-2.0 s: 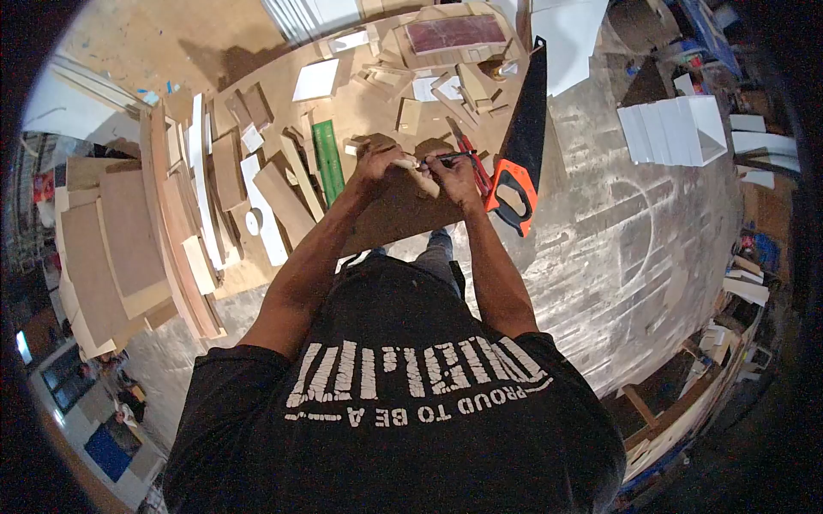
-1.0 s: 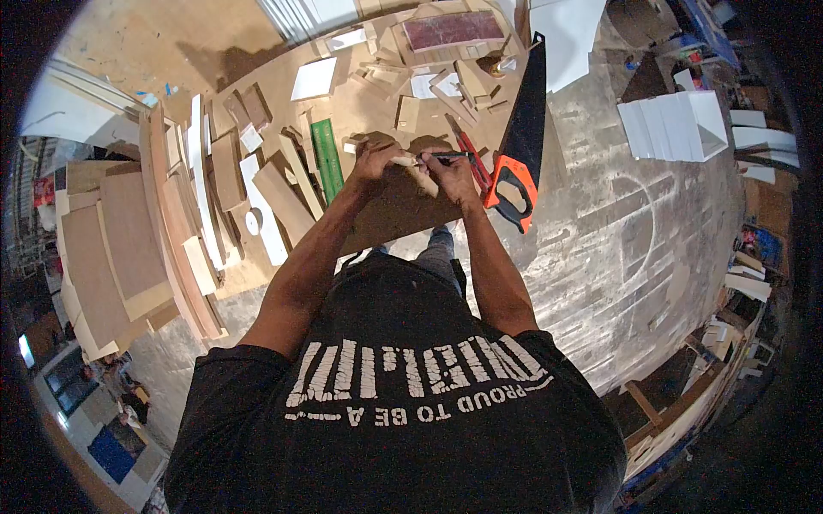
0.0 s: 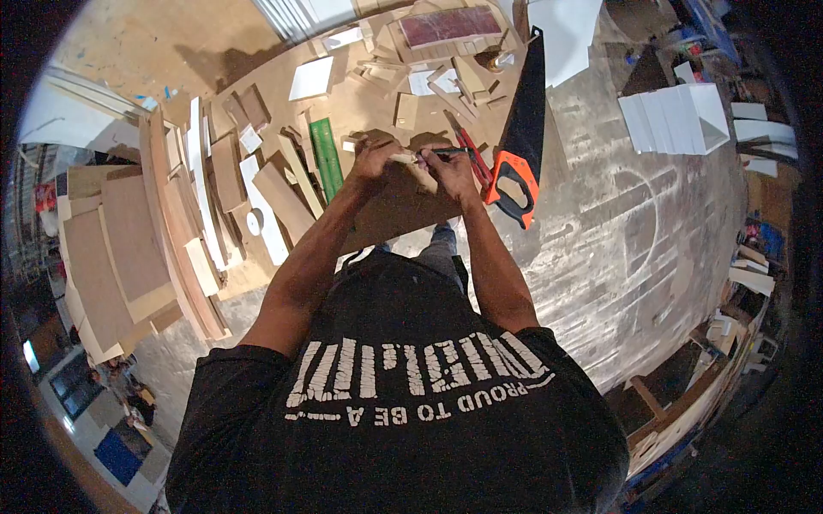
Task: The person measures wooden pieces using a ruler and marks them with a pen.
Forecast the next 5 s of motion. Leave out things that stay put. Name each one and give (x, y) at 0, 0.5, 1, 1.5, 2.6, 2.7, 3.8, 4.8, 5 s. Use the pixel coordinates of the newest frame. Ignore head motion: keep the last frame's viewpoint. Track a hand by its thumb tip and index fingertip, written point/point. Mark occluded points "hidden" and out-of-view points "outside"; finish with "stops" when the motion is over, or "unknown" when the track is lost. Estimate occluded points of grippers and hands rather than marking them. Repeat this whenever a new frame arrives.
black pen: (446, 150) (455, 151) (448, 151) (447, 150) (463, 175) (463, 175) (457, 167) (457, 180) (454, 176)
left hand: (396, 161)/(401, 150) (389, 154)/(402, 139) (387, 148)/(407, 137) (386, 145)/(406, 137) (389, 149)/(410, 137) (390, 147)/(412, 136) (397, 175)/(414, 158) (398, 177)/(409, 163) (399, 176)/(409, 165)
right hand: (424, 151)/(421, 153) (434, 150)/(433, 150) (427, 150)/(427, 145) (427, 150)/(426, 146) (439, 162)/(435, 153) (437, 163)/(434, 155) (435, 159)/(432, 156) (435, 170)/(433, 169) (432, 168)/(430, 167)

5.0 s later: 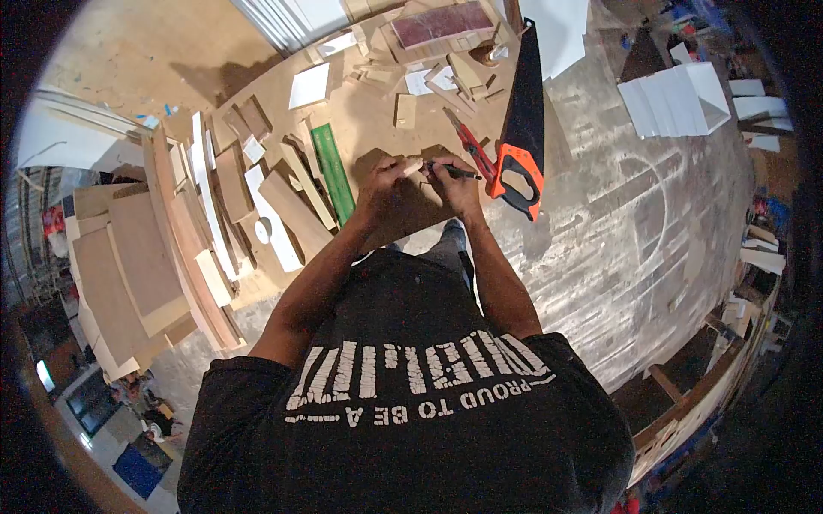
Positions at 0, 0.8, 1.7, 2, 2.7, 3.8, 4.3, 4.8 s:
left hand: (403, 175)/(412, 164) (404, 165)/(410, 167) (399, 175)/(408, 160) (399, 173)/(408, 159) (387, 166)/(410, 154) (389, 166)/(408, 155) (393, 171)/(411, 159) (397, 180)/(405, 163)
right hand: (435, 165)/(433, 165) (432, 166)/(428, 164) (431, 166)/(428, 164) (429, 168)/(426, 165) (430, 161)/(429, 157) (430, 163)/(428, 160) (452, 165)/(451, 162) (446, 174)/(448, 171)

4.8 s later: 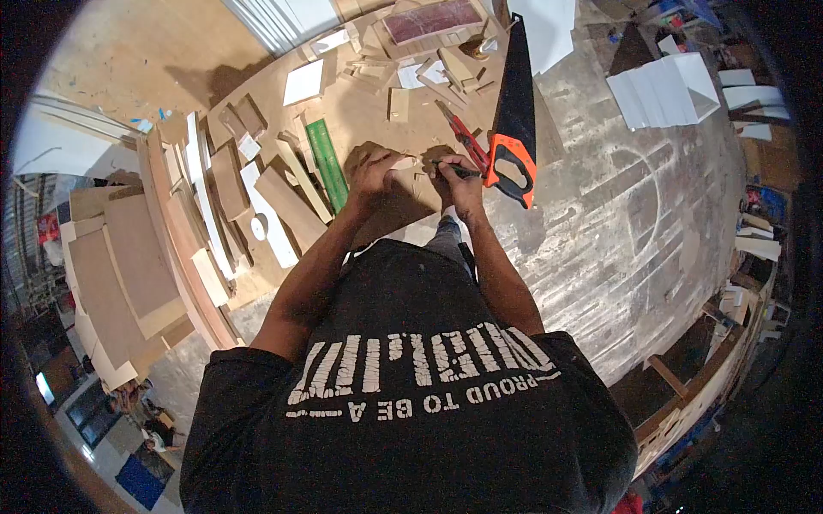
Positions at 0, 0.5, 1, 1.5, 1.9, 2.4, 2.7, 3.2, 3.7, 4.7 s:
black pen: (462, 171) (465, 168) (445, 160) (424, 162) (395, 178) (383, 184) (393, 188) (403, 191) stops
small pale wood strip: (403, 163) (397, 154) (408, 146) (394, 151) (373, 149) stops
green ruler: (329, 168) (329, 168) (329, 168) (329, 168) (329, 168) (331, 164) (341, 166) (368, 166) (381, 177) (381, 179)
left hand: (392, 171)/(400, 154) (389, 161)/(395, 147) (404, 156)/(401, 143) (393, 153)/(389, 145) (373, 158)/(368, 159) (344, 163)/(336, 145) (342, 168)/(334, 147) (366, 157)/(366, 159) (376, 161)/(376, 160) (376, 162)/(376, 162)
right hand: (440, 164)/(442, 161) (451, 156)/(442, 153) (424, 163)/(425, 149) (404, 171)/(402, 154) (387, 182)/(387, 162) (385, 179)/(386, 159) (387, 189)/(393, 168) (394, 185)/(391, 171) stops

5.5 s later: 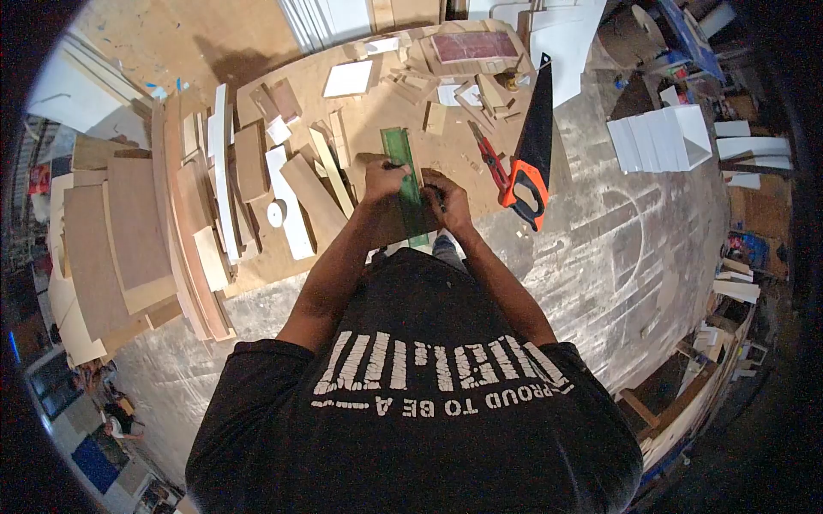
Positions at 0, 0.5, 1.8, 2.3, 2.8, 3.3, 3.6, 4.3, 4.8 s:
black pen: (438, 198) (443, 174) (432, 159) (433, 159) (431, 158) (428, 152) (427, 153) (428, 153) (432, 175)
right hand: (430, 192)/(423, 177) (432, 167)/(431, 164) (420, 158)/(419, 150) (421, 158)/(418, 149) (420, 156)/(418, 148) (418, 154)/(416, 145) (415, 155)/(416, 147) (416, 155)/(418, 148) (423, 179)/(421, 169)

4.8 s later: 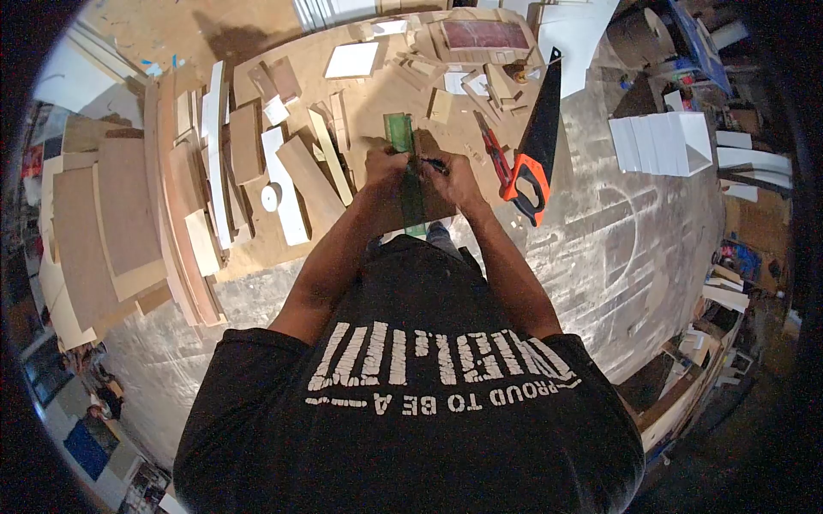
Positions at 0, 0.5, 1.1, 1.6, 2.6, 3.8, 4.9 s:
black pen: (435, 164) (437, 182) (472, 155) (444, 190) (440, 188) (440, 153) (444, 163)
right hand: (426, 168)/(424, 158) (427, 183)/(425, 173) (462, 148)/(460, 142) (433, 195)/(435, 165) (432, 189)/(427, 166) (428, 149)/(428, 140) (434, 166)/(433, 160)

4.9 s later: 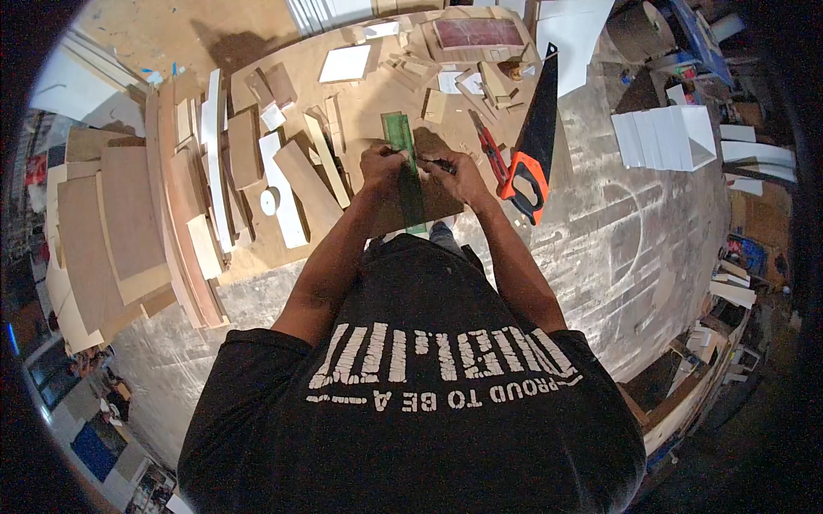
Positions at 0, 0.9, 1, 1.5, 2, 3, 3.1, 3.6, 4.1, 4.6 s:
black pen: (438, 163) (440, 180) (439, 176) (433, 153) (432, 148) (484, 177) (473, 178) (469, 183) (461, 173) (437, 162)
right hand: (428, 167)/(428, 160) (433, 181)/(430, 169) (430, 178)/(428, 165) (425, 153)/(424, 143) (421, 149)/(421, 137) (473, 170)/(472, 158) (465, 173)/(463, 161) (457, 177)/(454, 164) (451, 170)/(451, 158) (429, 161)/(430, 147)

